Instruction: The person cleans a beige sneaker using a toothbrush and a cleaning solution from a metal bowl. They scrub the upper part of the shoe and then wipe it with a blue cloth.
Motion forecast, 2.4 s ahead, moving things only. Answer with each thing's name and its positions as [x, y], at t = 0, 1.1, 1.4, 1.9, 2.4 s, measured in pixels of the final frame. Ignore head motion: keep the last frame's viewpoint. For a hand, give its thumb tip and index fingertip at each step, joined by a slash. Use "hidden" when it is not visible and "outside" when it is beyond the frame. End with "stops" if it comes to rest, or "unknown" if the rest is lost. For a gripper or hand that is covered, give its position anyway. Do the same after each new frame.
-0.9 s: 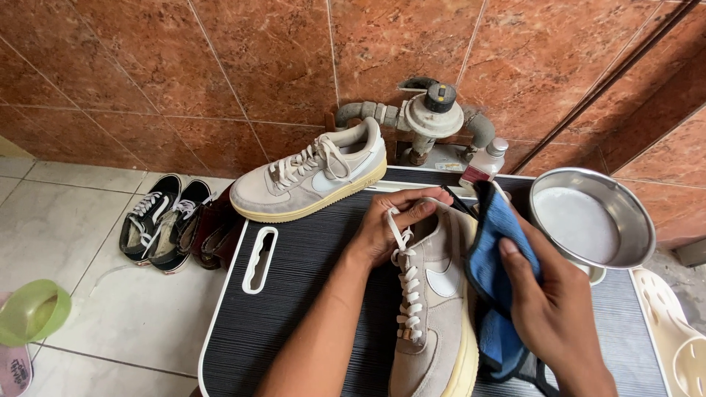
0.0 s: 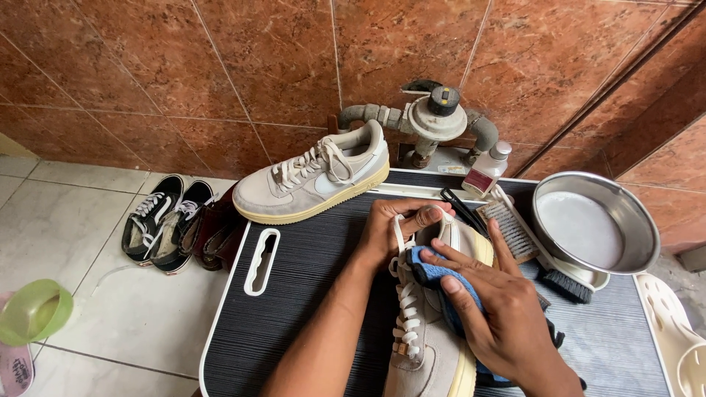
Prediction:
blue cloth: [458, 292] [492, 299] [449, 271] [488, 325] [587, 353]
right hand: [448, 281]/[423, 257] [522, 253]/[517, 232] [442, 270]/[427, 245] [515, 291]/[480, 272] [586, 316]/[608, 309]

